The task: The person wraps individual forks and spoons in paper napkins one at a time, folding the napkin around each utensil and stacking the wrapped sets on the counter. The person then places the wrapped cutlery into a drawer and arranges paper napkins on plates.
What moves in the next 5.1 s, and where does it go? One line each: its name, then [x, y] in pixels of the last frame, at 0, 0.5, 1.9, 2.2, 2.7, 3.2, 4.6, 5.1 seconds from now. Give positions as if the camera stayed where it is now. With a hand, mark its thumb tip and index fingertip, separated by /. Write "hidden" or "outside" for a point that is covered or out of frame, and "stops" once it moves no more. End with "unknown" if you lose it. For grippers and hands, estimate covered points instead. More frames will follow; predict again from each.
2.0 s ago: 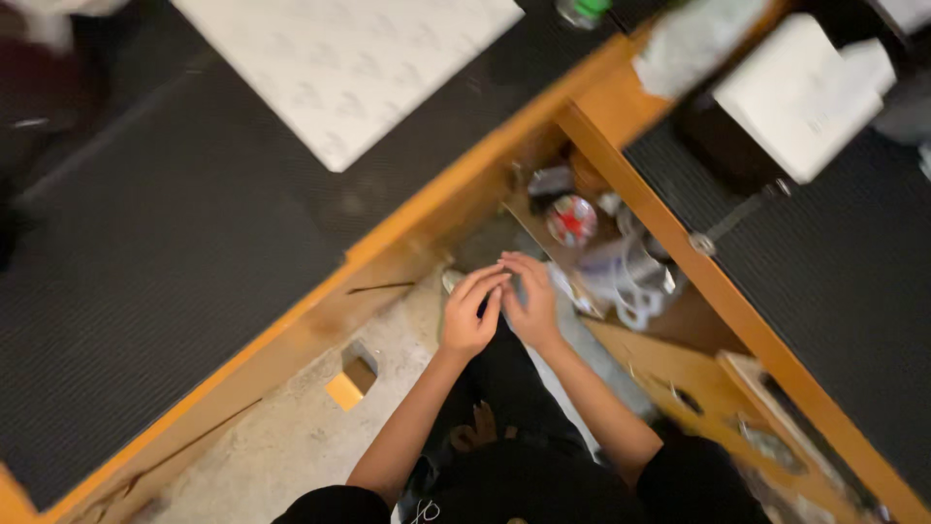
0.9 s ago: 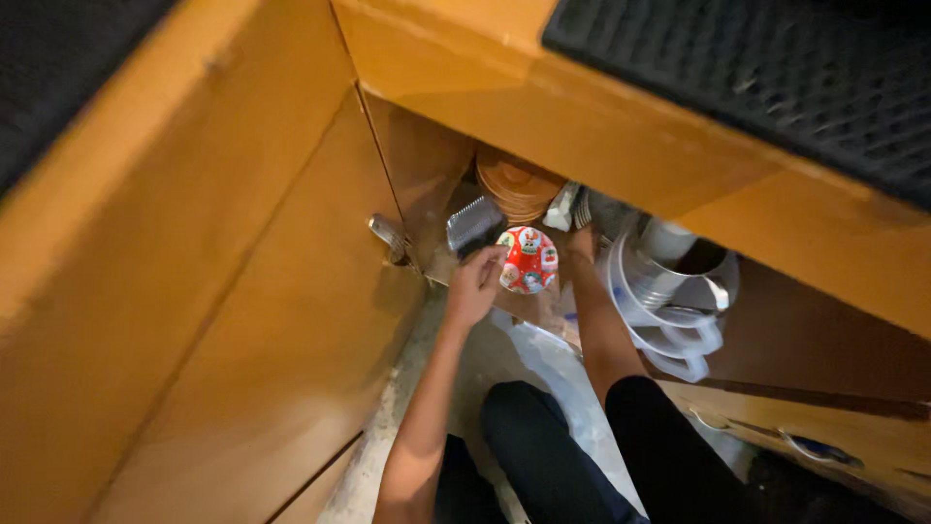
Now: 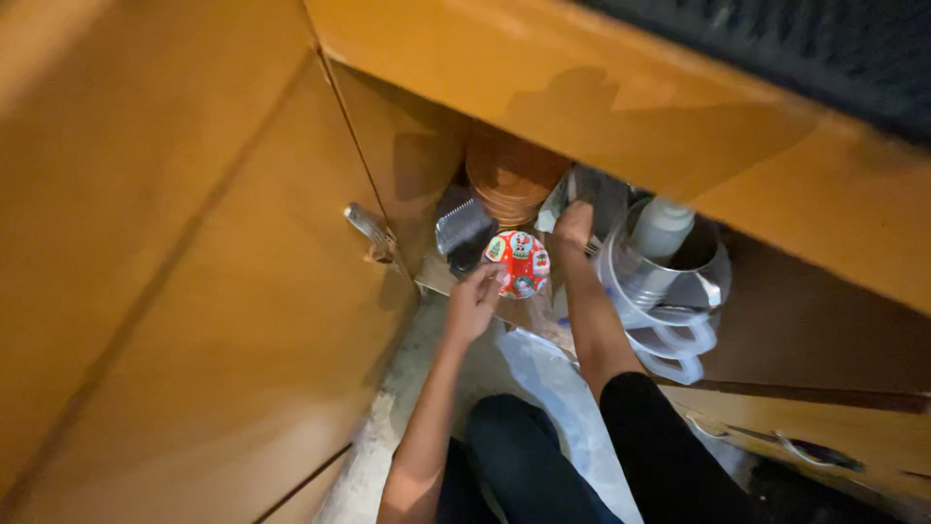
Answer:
blue patterned plate: hidden hidden hidden hidden hidden hidden [591, 188] outside
left hand: [500, 276]/[503, 268] [491, 305]/[494, 294] unknown
right hand: [555, 212]/[577, 202] [563, 182]/[570, 162] unknown

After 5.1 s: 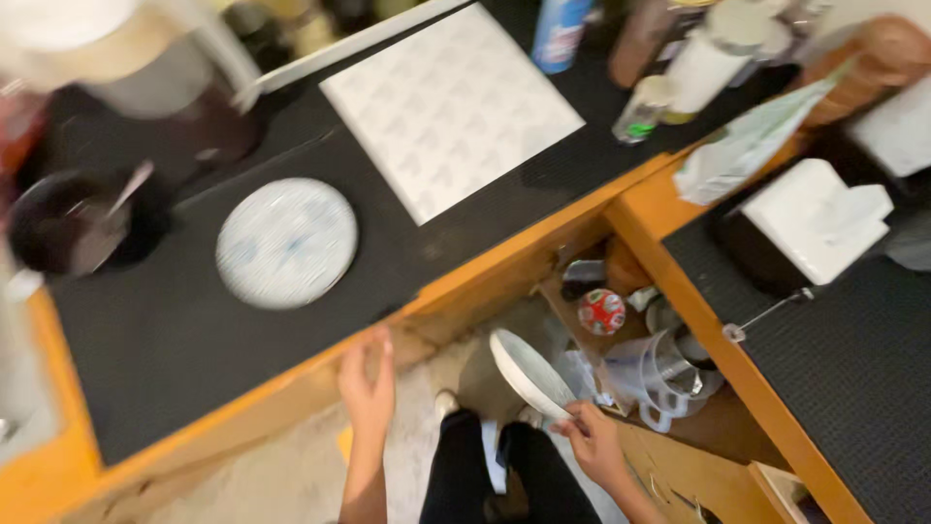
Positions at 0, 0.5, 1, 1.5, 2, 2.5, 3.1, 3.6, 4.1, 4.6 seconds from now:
blue patterned plate: [287, 243] [259, 258] [213, 308] [165, 354] stops
blue patterned plate: [532, 376] [376, 350] [338, 291] [295, 266] [309, 253] stops
left hand: [384, 349]/[381, 338] [302, 315]/[284, 299] [250, 366]/[233, 371] [263, 380]/[257, 378] [558, 336]/[567, 326] outside outside/[930, 154] outside outside outside
right hand: [566, 423]/[566, 417] [451, 391]/[450, 385] [409, 326]/[403, 316] [366, 313]/[362, 302] [590, 333]/[589, 319] outside outside outside outside outside

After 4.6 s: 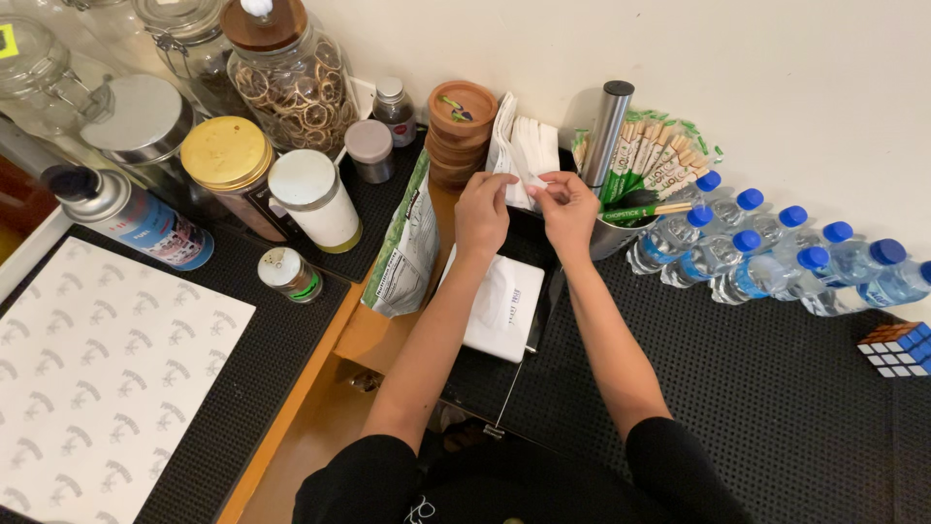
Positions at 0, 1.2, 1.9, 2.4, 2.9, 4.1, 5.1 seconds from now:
small printed paper napkin: [515, 160] [334, 299] outside outside outside outside outside
left hand: [500, 184]/[513, 178] [283, 384]/[333, 326] outside outside outside outside outside
right hand: [530, 188]/[542, 180] [368, 409]/[362, 400] outside outside outside outside outside

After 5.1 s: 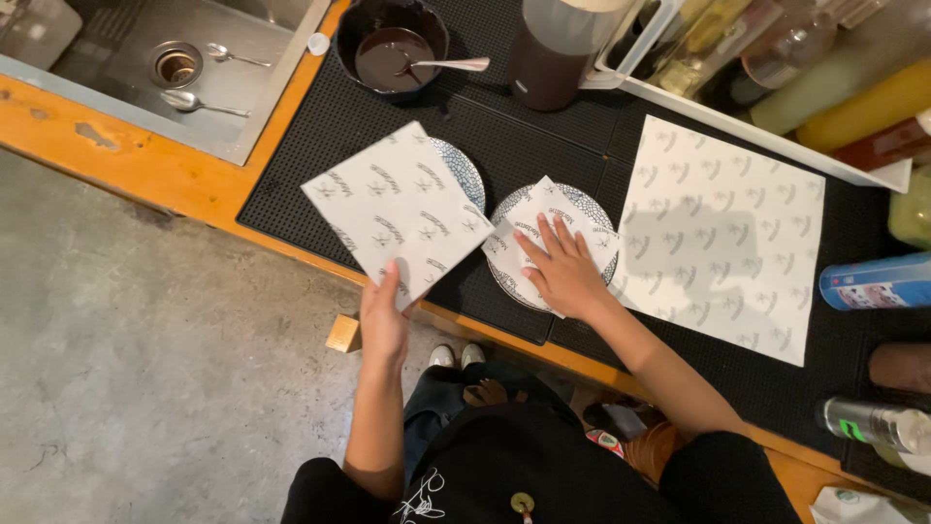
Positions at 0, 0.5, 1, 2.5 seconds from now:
small printed paper napkin: [397, 213] [391, 214] [407, 212] [411, 179]
left hand: [387, 265]/[398, 252] [380, 268]/[390, 255] [396, 269]/[402, 256] [425, 228]/[415, 194]
right hand: [524, 266]/[517, 230] [525, 262]/[510, 228] [563, 298]/[517, 222] [435, 213]/[418, 184]

